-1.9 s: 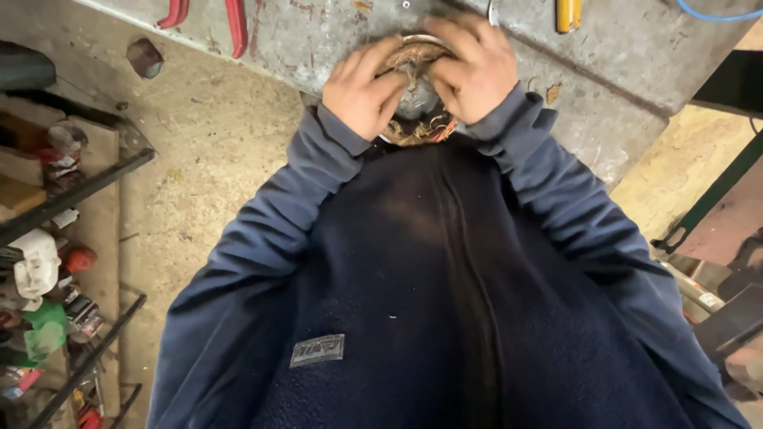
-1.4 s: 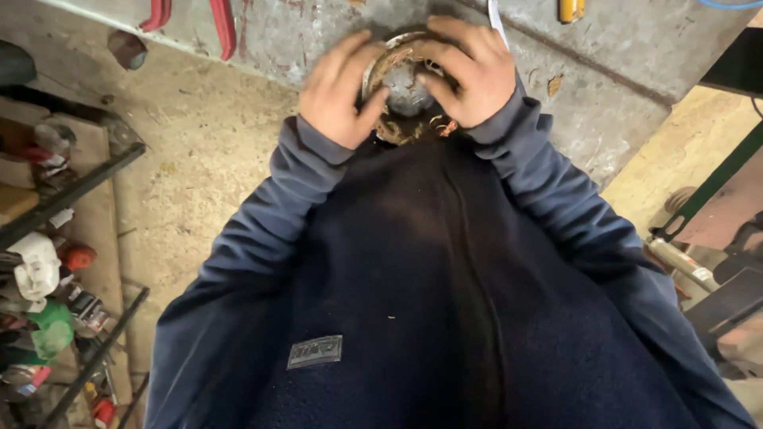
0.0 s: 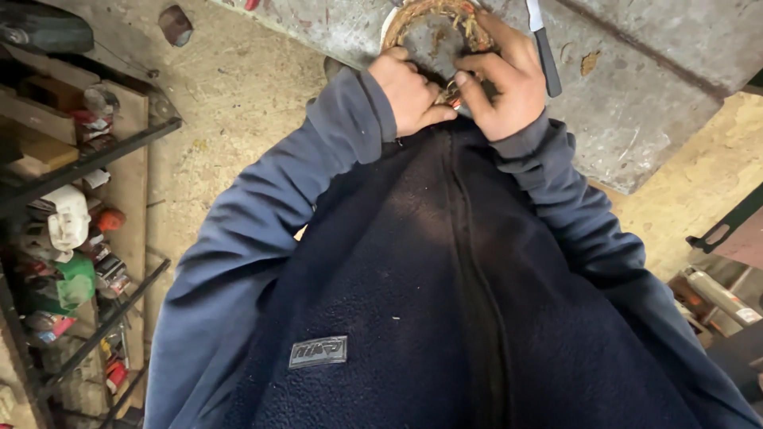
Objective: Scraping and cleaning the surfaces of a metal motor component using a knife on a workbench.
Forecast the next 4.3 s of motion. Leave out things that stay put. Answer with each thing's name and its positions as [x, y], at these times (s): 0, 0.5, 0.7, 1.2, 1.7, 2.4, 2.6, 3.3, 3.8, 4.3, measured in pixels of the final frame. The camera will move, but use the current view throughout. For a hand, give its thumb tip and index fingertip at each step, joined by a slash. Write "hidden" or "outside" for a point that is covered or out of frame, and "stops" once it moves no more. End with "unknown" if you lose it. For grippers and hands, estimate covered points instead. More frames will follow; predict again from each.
metal motor stator with copper windings: [436, 50] [427, 57] [426, 55] [440, 54] [426, 62] [436, 59] [431, 64] [434, 86] [457, 76] [445, 84]
black-handled knife: [540, 33] [540, 33] [540, 33] [540, 33] [540, 33] [540, 33] [540, 33] [540, 33] [534, 41] [530, 76]
left hand: [451, 116]/[419, 95] [441, 111]/[427, 106] [436, 110]/[413, 106] [416, 83]/[435, 50] [401, 102]/[399, 90] [404, 101]/[409, 64] [398, 108]/[395, 81] [427, 98]/[422, 31] [433, 116]/[434, 26] [422, 114]/[421, 19]
right hand: [462, 77]/[464, 64] [469, 80]/[473, 66] [483, 87]/[483, 75] [463, 104]/[465, 93] [414, 102]/[421, 98] [438, 102]/[443, 70] [440, 121]/[444, 93] [459, 101]/[466, 83] [516, 73]/[527, 50] [519, 98]/[538, 88]

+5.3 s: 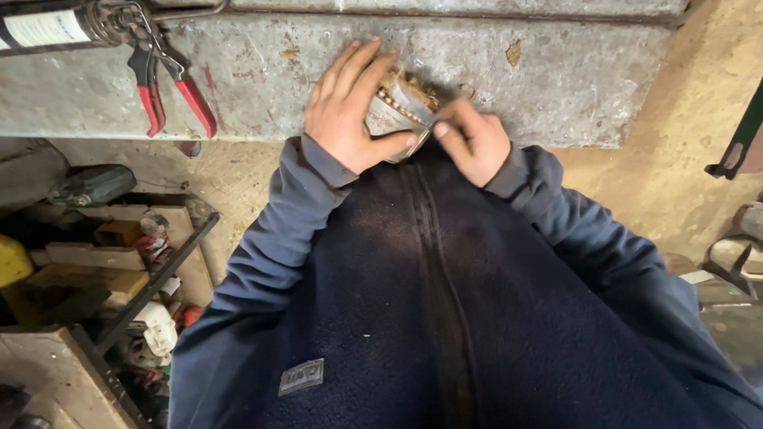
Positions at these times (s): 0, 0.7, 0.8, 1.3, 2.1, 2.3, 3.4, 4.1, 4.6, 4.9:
metal motor stator with copper windings: [393, 110] [399, 121] [393, 125] [389, 120] [375, 108] [375, 108] [388, 120] [386, 123] [368, 123] [371, 124]
black-handled knife: [432, 122] [457, 117] [455, 117] [468, 120] [447, 135] [437, 137] [431, 135] [432, 131] [456, 119] [461, 119]
left hand: [411, 137]/[391, 53] [408, 107]/[418, 88] [411, 107]/[413, 98] [381, 100]/[398, 102] [234, 85]/[220, 63] [351, 98]/[345, 63] [371, 103]/[376, 80] [369, 107]/[379, 84] [348, 100]/[375, 98] [355, 101]/[370, 92]
right hand: [443, 124]/[445, 117] [465, 126]/[470, 121] [466, 123]/[469, 119] [472, 132]/[479, 120] [461, 153]/[448, 120] [457, 152]/[441, 121] [461, 166]/[441, 127] [465, 143]/[446, 126] [473, 130]/[459, 108] [467, 137]/[460, 111]

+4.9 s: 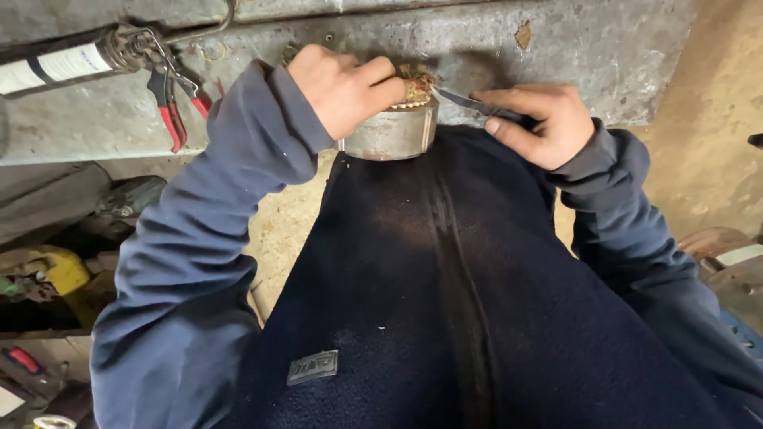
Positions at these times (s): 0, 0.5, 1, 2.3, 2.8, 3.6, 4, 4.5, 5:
metal motor stator with copper windings: [389, 116] [387, 106] [387, 106] [413, 103] [410, 107] [411, 112] [418, 109] [424, 107] [408, 96]
black-handled knife: [485, 108] [480, 105] [458, 125] [487, 116] [486, 121] [481, 104] [497, 96] [519, 93] [486, 104]
left hand: [372, 92]/[387, 82] [379, 70]/[378, 61] [216, 72]/[213, 50] [416, 108]/[419, 65] [404, 114]/[412, 73] [402, 95]/[410, 77] [419, 86]/[435, 73] [418, 95]/[416, 84] [175, 57]/[144, 27]
right hand: [490, 125]/[482, 98] [487, 123]/[482, 99] [474, 142]/[453, 105] [503, 131]/[477, 99] [500, 134]/[478, 107] [504, 116]/[477, 96] [514, 111]/[498, 95] [517, 111]/[512, 83] [500, 117]/[486, 91]

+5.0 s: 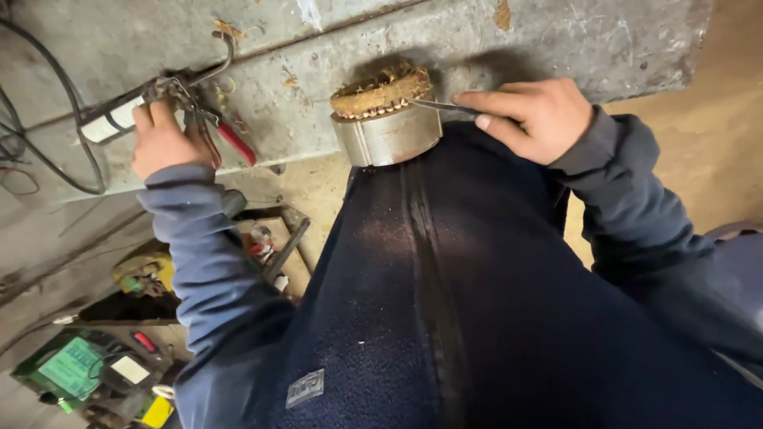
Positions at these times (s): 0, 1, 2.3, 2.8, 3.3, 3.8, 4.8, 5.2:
metal motor stator with copper windings: [386, 117] [399, 125] [400, 120] [401, 132] [405, 133] [389, 128] [399, 129] [402, 129]
black-handled knife: [465, 110] [482, 101] [450, 44] [388, 71] [387, 82] [402, 92] [446, 122] [432, 112]
left hand: [196, 120]/[170, 102] [377, 113]/[383, 106] [372, 124]/[381, 103] [377, 127]/[386, 117] [387, 133]/[390, 123] [352, 125]/[352, 113] [369, 120]/[379, 104] [372, 103]/[383, 100]
right hand: [482, 120]/[463, 97] [491, 111]/[482, 96] [445, 80]/[442, 62] [395, 99]/[409, 98] [394, 99]/[400, 86] unknown

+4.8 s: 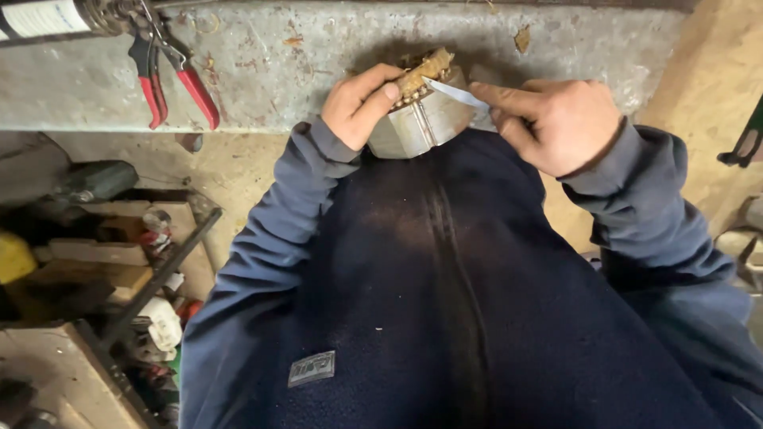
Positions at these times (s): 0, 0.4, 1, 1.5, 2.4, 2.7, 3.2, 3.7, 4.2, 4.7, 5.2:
metal motor stator with copper windings: [420, 107] [416, 110] [409, 117] [409, 124] [409, 119] [408, 119] [409, 120] [409, 122] [405, 122] [392, 132] [409, 122]
black-handled knife: [483, 105] [469, 93] [450, 89] [448, 103] [455, 106] [460, 125] [466, 108] [464, 106] [450, 78] [417, 116] [450, 104]
left hand: [395, 90]/[404, 76] [393, 75]/[402, 75] [406, 90]/[416, 84] [396, 109]/[418, 96] [402, 110]/[417, 95] [402, 108]/[418, 94] [403, 109]/[419, 96] [402, 117]/[417, 105] [397, 115]/[413, 101] [396, 120]/[416, 93] [397, 112]/[416, 98]
right hand: [500, 119]/[474, 87] [497, 95]/[455, 75] [421, 100]/[459, 94] [421, 106]/[460, 96] [432, 111]/[460, 106] [438, 122]/[445, 111] [441, 115]/[452, 100] [438, 112]/[467, 102] [432, 110]/[459, 85] [410, 123]/[410, 114] [440, 122]/[428, 103]

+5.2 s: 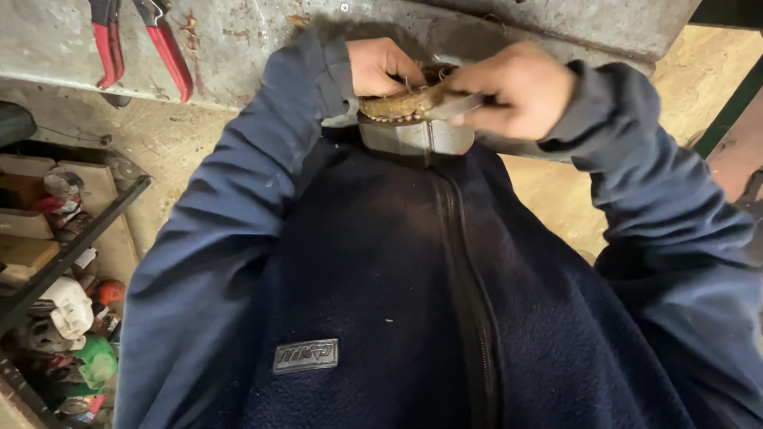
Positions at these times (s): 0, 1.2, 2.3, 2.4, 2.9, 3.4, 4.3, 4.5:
metal motor stator with copper windings: [415, 116] [405, 119] [423, 111] [423, 103] [386, 104] [384, 109] stops
black-handled knife: [480, 101] [444, 110] [512, 66] [491, 71] [482, 78] [449, 101] [441, 104] [443, 103]
left hand: [407, 103]/[425, 94] [401, 96]/[413, 95] [403, 99]/[403, 95] [405, 91]/[403, 89] [397, 70]/[390, 71] [381, 74]/[394, 77] [398, 74]/[401, 83] [397, 71]/[402, 77]
right hand: [467, 117]/[458, 97] [435, 110]/[425, 96] [488, 82]/[514, 78] [463, 101]/[482, 59] [450, 90]/[454, 56] [424, 96]/[407, 79] [441, 109]/[424, 93] [436, 102]/[413, 89]

